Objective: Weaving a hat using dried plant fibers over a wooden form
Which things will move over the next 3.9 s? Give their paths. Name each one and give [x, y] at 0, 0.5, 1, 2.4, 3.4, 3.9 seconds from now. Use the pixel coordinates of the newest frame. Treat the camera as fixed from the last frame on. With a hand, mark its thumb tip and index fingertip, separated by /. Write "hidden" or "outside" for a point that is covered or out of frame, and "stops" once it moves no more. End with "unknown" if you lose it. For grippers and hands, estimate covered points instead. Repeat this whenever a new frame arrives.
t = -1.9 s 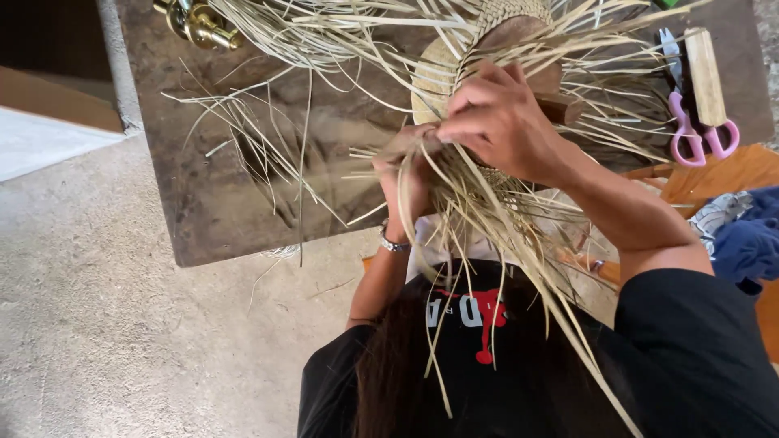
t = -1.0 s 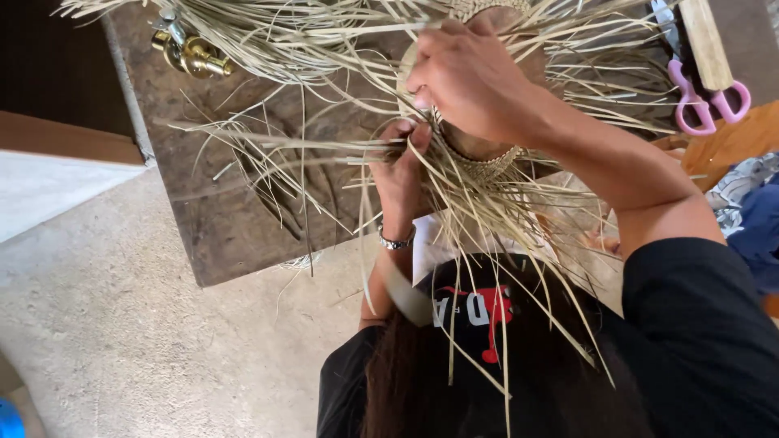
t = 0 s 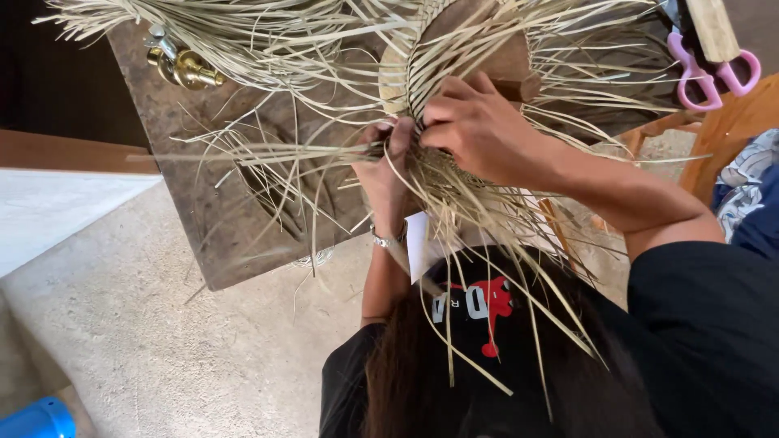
left hand: [405, 123]/[401, 131] [374, 106]/[382, 130] [328, 128]/[344, 132] [376, 108]/[377, 92] [250, 94]/[256, 113] unknown
right hand: [443, 136]/[422, 145] [440, 252]/[424, 214] [468, 224]/[475, 218] [466, 193]/[474, 193] [473, 185]/[477, 191] [509, 178]/[518, 174]

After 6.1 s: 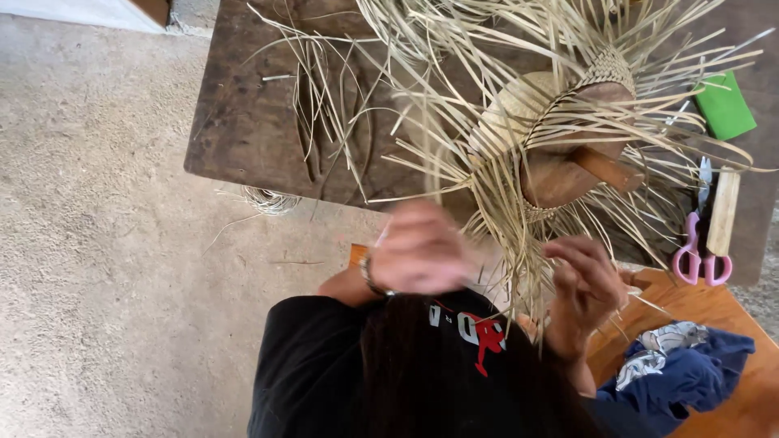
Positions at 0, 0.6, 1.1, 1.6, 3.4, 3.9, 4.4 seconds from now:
single long dried fiber strand: [433, 183] [557, 296] [561, 320] [572, 307] [663, 242] [621, 220] [574, 222]
left hand: [452, 275]/[461, 267] [518, 266]/[533, 277] [313, 176]/[324, 180] [337, 248]/[343, 261] [478, 261]/[472, 253] [376, 238]/[380, 231] [524, 244]/[516, 231]
right hand: [564, 270]/[550, 243] [589, 307]/[576, 304] outside [508, 285]/[501, 284] outside unknown

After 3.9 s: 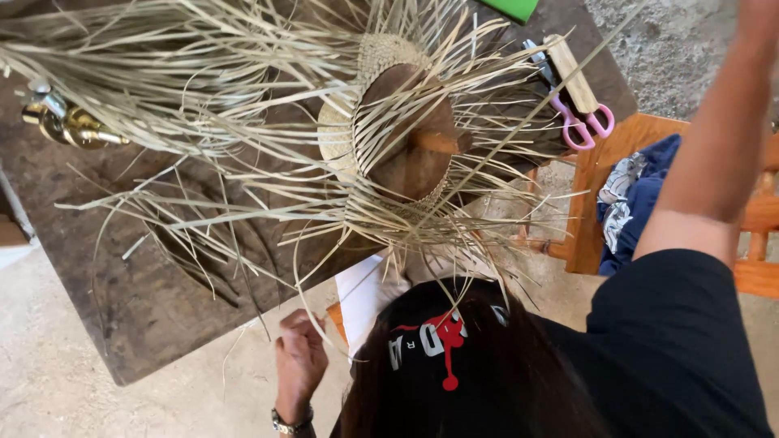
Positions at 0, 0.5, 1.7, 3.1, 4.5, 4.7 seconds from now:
single long dried fiber strand: [489, 158] [431, 225] [415, 232] [364, 213] [353, 206] [353, 203]
left hand: [314, 325]/[310, 321] [412, 266]/[398, 261] [400, 273]/[395, 273] [333, 283]/[340, 282] [338, 236]/[344, 230] [345, 233]/[352, 234]

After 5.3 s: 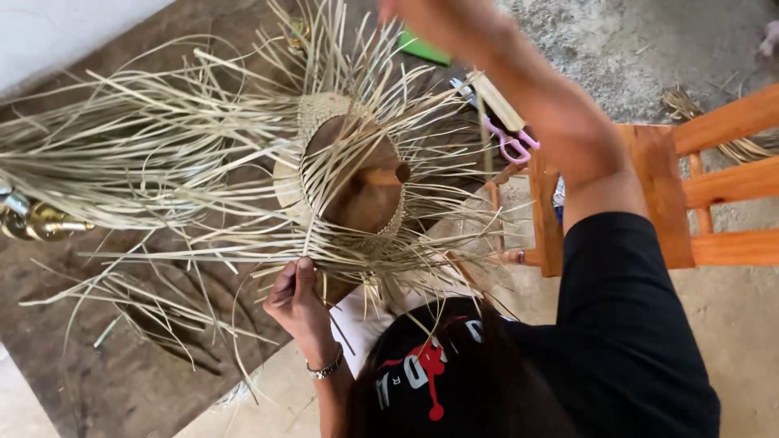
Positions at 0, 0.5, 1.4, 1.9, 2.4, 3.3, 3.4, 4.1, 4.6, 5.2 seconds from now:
partly woven straw hat on wooden form: [341, 173] [342, 172] [340, 171] [326, 187] [329, 186] [322, 191] [322, 189] [323, 187] [335, 192] [340, 185]

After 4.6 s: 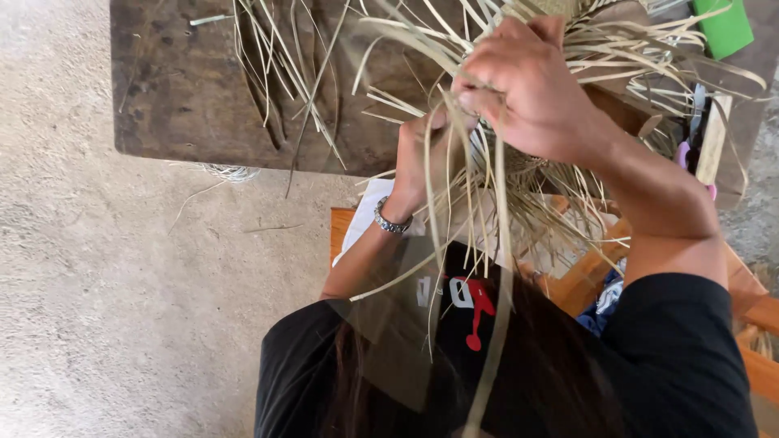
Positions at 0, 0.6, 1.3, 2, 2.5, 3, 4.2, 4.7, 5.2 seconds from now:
partly woven straw hat on wooden form: [554, 83] [560, 81] [556, 74] [559, 73] [556, 71] [561, 73] [567, 74] [568, 77] [584, 69]
left hand: [467, 122]/[472, 126] [469, 117]/[476, 120] [469, 113]/[477, 117] [482, 121]/[474, 111] [480, 108]/[484, 110] [488, 118]/[485, 104] [502, 95]/[473, 127] [492, 113]/[491, 87] [513, 89]/[501, 81]
right hand: [460, 94]/[471, 101] [464, 114]/[474, 93] [474, 134]/[481, 121] [471, 111]/[476, 86] [485, 113]/[488, 111] [486, 85]/[482, 91] [504, 112]/[505, 108] [502, 83]/[501, 72] [521, 100]/[519, 98]

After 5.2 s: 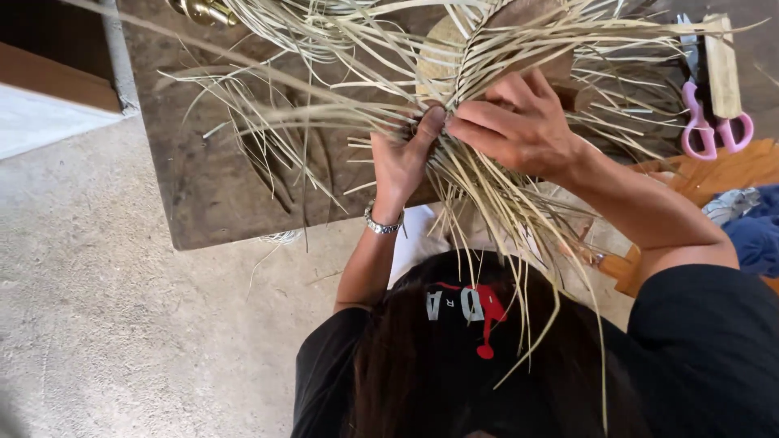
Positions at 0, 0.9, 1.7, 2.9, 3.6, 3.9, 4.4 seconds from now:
partly woven straw hat on wooden form: [497, 71] [512, 63] [516, 61] [511, 66] [507, 78] [502, 72] [498, 68]
left hand: [439, 109]/[431, 105] [447, 104]/[448, 100] [435, 112]/[445, 112] [453, 96]/[441, 100] [451, 97]/[445, 93] [429, 82]/[427, 95] [397, 95]/[349, 81]
right hand: [451, 116]/[448, 115] [463, 113]/[463, 114] [422, 75]/[444, 76] [457, 135]/[462, 123] [489, 165]/[468, 166] [464, 181]/[471, 177] [524, 227]/[533, 191]

